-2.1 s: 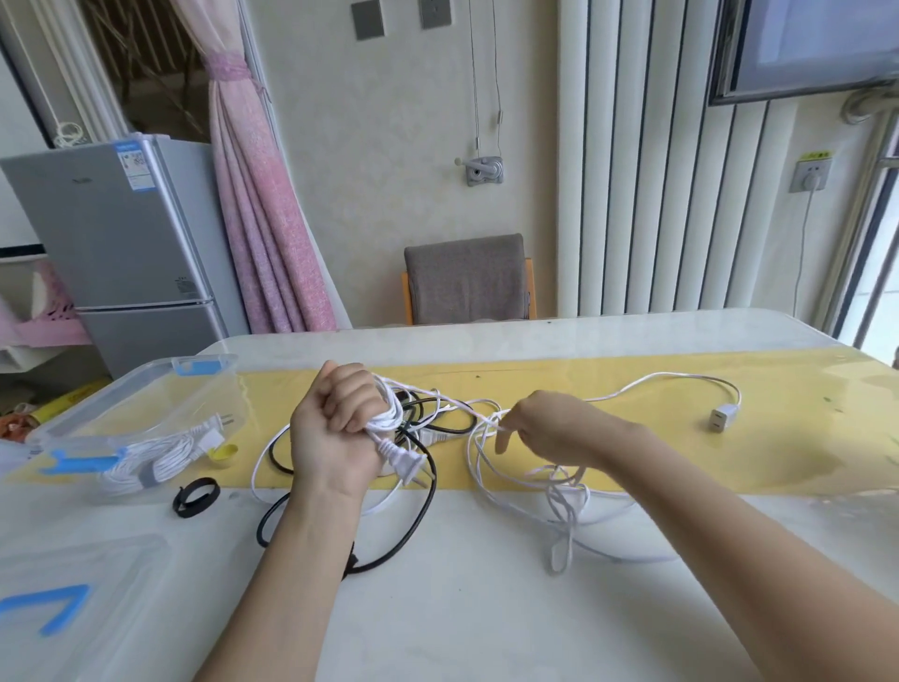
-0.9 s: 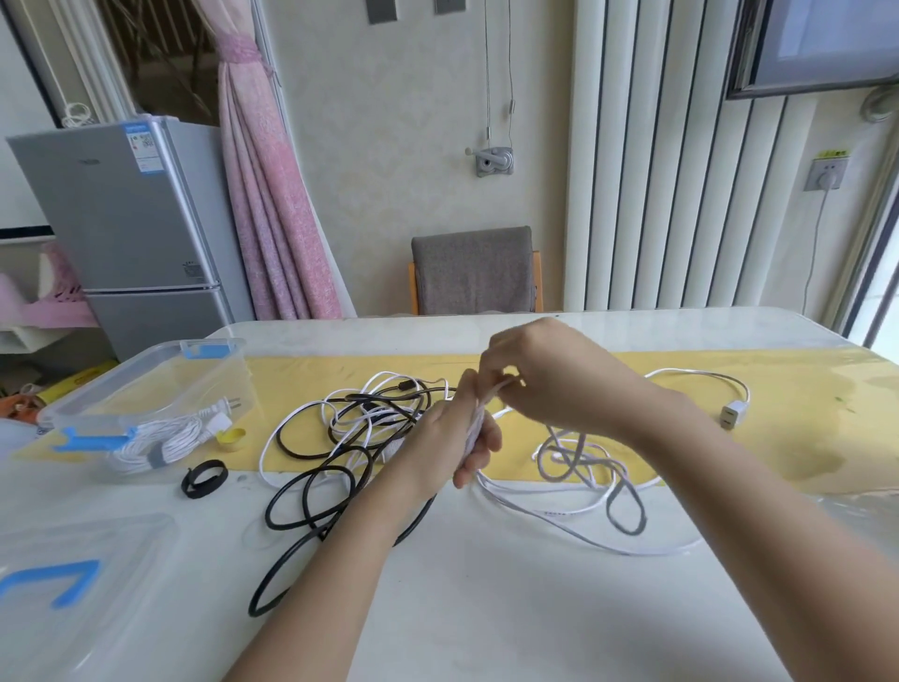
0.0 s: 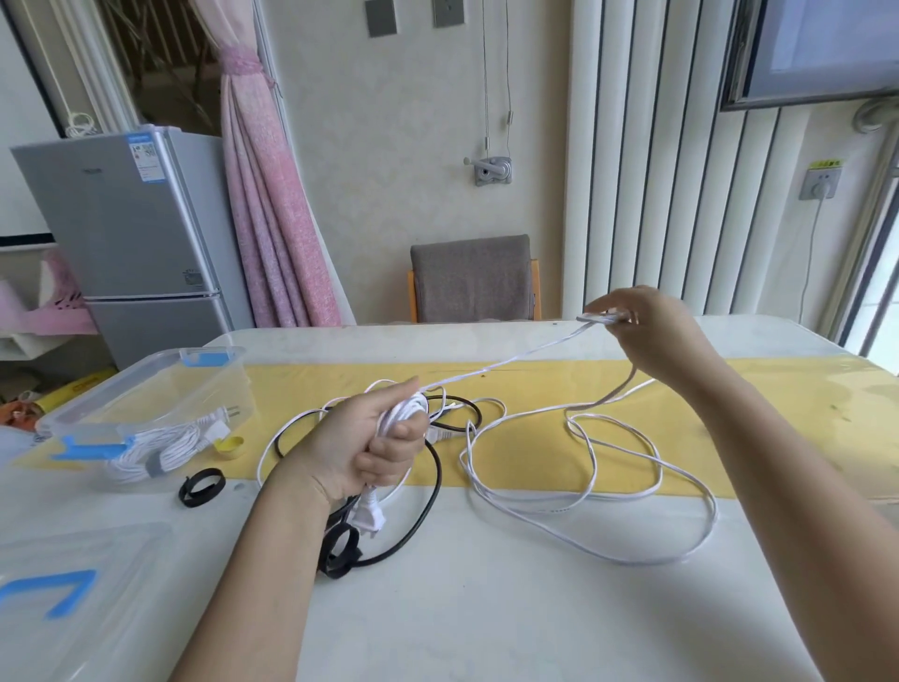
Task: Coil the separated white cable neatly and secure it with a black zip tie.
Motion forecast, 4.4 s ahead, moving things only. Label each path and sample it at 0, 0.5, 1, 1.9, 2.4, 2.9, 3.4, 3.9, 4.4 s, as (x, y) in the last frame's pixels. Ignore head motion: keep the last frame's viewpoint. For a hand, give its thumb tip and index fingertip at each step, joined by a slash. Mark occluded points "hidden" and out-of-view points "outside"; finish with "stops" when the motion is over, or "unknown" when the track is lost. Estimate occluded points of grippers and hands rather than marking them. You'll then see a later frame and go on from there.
white extension cable: (402, 419) (361, 414) (312, 422) (399, 410) (370, 412) (374, 369) (459, 420) (432, 394) (427, 384)
left hand: (425, 381)/(401, 434) (344, 356)/(338, 379) (251, 387)/(252, 405) (390, 350)/(371, 390) (333, 344)/(345, 361) (415, 360)/(431, 342) (505, 435)/(460, 459) (506, 405)/(490, 382) (485, 376)/(493, 364)
right hand: (625, 320)/(583, 308) (587, 397)/(543, 378) (581, 368)/(579, 381) (463, 437)/(456, 431) (455, 458)/(421, 467) (466, 476)/(410, 487) (536, 414)/(521, 395) (533, 381)/(516, 366) (496, 361)/(495, 362)

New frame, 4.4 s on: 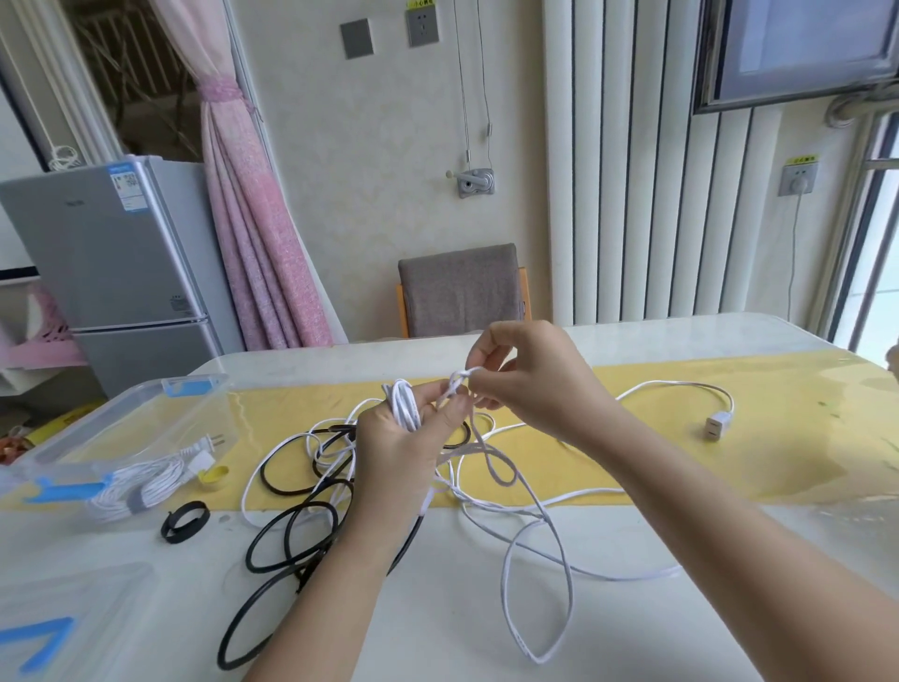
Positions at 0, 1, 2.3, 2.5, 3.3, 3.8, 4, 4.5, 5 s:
white extension cable: (405, 406) (400, 416) (404, 411) (406, 414) (427, 422) (459, 426) (453, 422) (364, 398) (305, 408)
left hand: (463, 395)/(470, 383) (460, 412)/(462, 420) (469, 417)/(464, 407) (466, 415)/(452, 425) (474, 395)/(444, 433) (503, 420)/(489, 452) (497, 421)/(488, 453) (409, 391)/(392, 435) (350, 396)/(337, 434)
right hand: (474, 379)/(472, 380) (460, 424)/(462, 409) (441, 366)/(486, 403) (438, 359)/(470, 414) (481, 503)/(482, 501) (516, 379)/(511, 420) (551, 334)/(558, 374) (597, 377)/(588, 370) (752, 330)/(748, 321)

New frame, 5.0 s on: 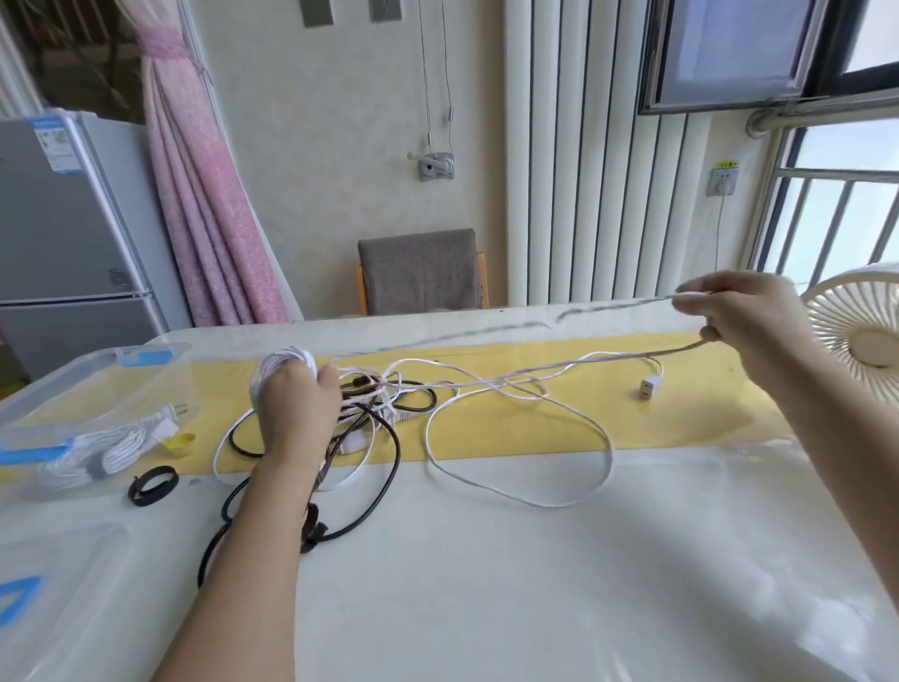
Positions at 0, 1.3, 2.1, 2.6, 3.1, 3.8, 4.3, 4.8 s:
white extension cable: (285, 366) (310, 388) (380, 371) (325, 369) (251, 362) (335, 370) (259, 365) (330, 365)
left hand: (326, 358)/(315, 393) (349, 389)/(337, 409) (422, 368)/(401, 397) (367, 366)/(341, 395) (287, 341)/(280, 375) (372, 365)/(352, 392) (297, 348)/(302, 369) (371, 356)/(360, 388)
right hand: (678, 297)/(675, 290) (627, 199)/(636, 212) (418, 393)/(431, 387) (417, 352)/(401, 365) (622, 336)/(619, 336) (419, 360)/(403, 350) (608, 356)/(594, 340) (390, 403)/(395, 426)

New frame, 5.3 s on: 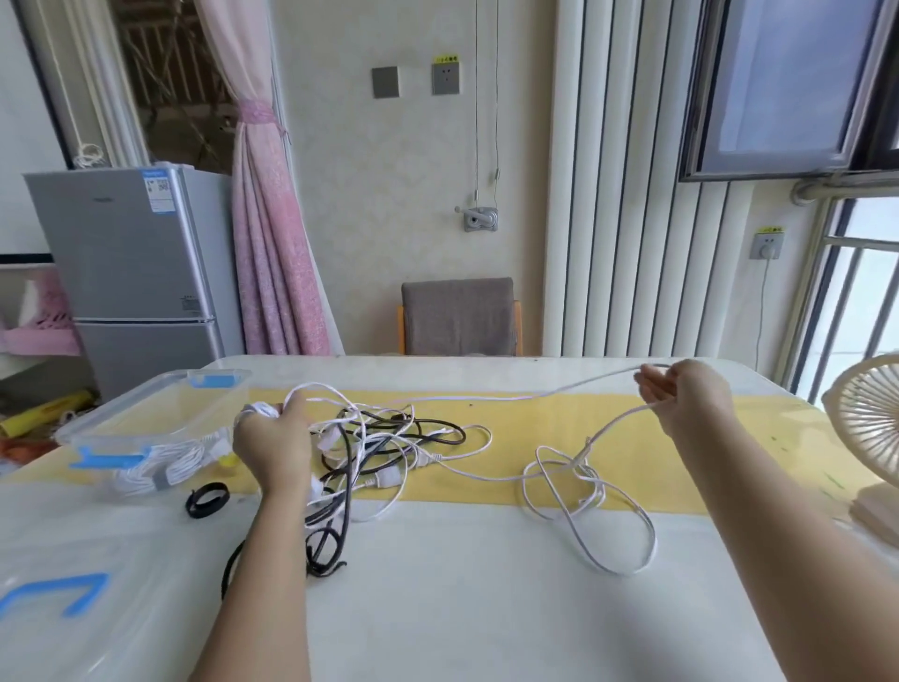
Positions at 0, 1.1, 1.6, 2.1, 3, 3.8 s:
white extension cable: (263, 412) (376, 409) (365, 399) (380, 453) (443, 448) (384, 409)
left hand: (295, 397)/(293, 424) (412, 401)/(387, 430) (396, 377)/(399, 404) (417, 396)/(419, 457) (471, 480)/(454, 481) unknown
right hand: (667, 381)/(651, 373) (552, 298)/(539, 324) (417, 436)/(415, 417) (582, 357)/(574, 350) (477, 386)/(472, 350) (437, 420)/(453, 445)

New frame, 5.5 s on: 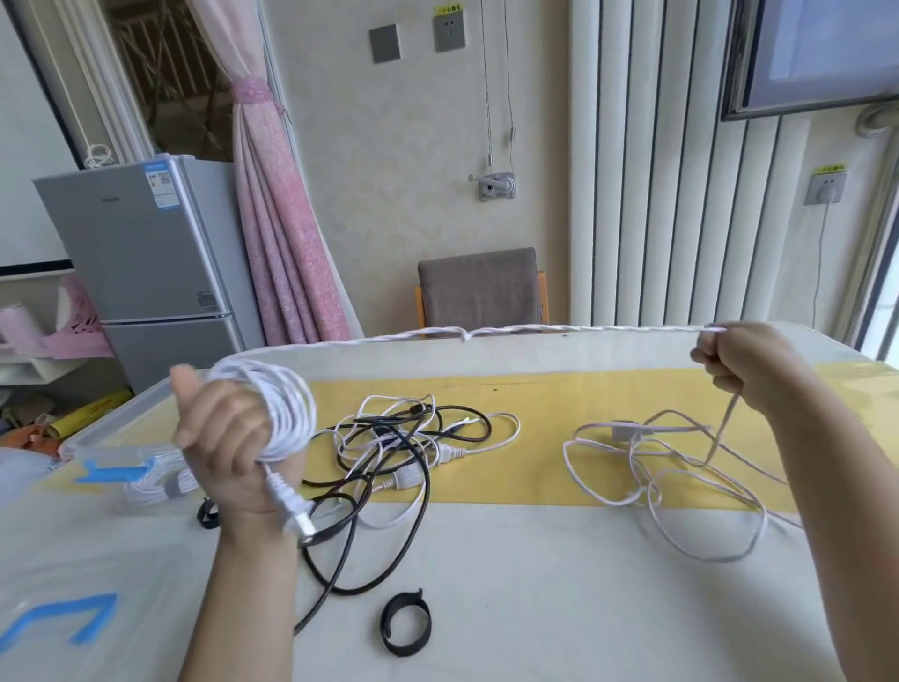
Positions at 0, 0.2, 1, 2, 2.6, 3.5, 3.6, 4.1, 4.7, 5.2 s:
white extension cable: (285, 405) (304, 404) (408, 423) (304, 382) (472, 449) (478, 470) (463, 452) (419, 422) (438, 455) (403, 414)
right hand: (726, 359)/(711, 348) (668, 387)/(652, 392) (451, 386)/(431, 392) (461, 480)/(453, 498) (528, 405)/(532, 365) (485, 394)/(485, 397) (491, 376)/(484, 382) (429, 462)/(441, 472) (527, 338)/(505, 327) (467, 444)/(435, 432)

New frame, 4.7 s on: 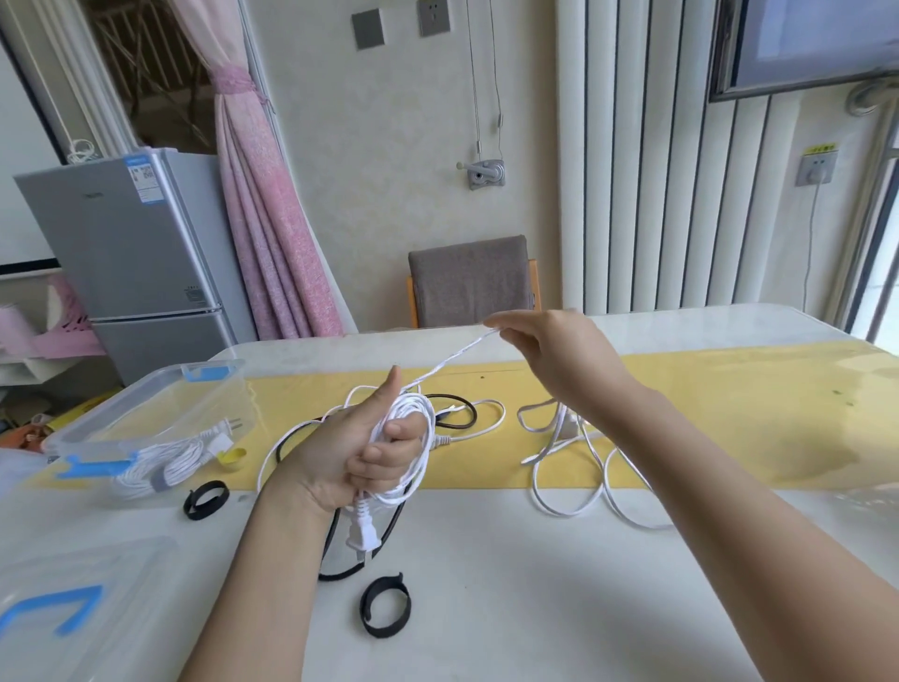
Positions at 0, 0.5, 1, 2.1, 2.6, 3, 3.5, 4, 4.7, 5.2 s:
white extension cable: (414, 440) (381, 402) (404, 388) (385, 396) (370, 374) (454, 428) (426, 448) (365, 395) (413, 414) (416, 446)
left hand: (393, 367)/(385, 433) (319, 330)/(356, 360) (448, 383)/(425, 424) (338, 327)/(358, 376) (396, 346)/(411, 404) (448, 375)/(450, 458) (429, 374)/(399, 448) (320, 337)/(333, 370) (432, 392)/(420, 455) (432, 425)/(404, 449)
right hand: (504, 323)/(483, 312) (447, 430)/(416, 419) (451, 467)/(439, 475) (477, 410)/(473, 427) (422, 478)/(463, 487) (501, 385)/(472, 397) (525, 349)/(528, 355) (443, 442)/(441, 461) (516, 330)/(499, 356) (638, 341)/(618, 347)

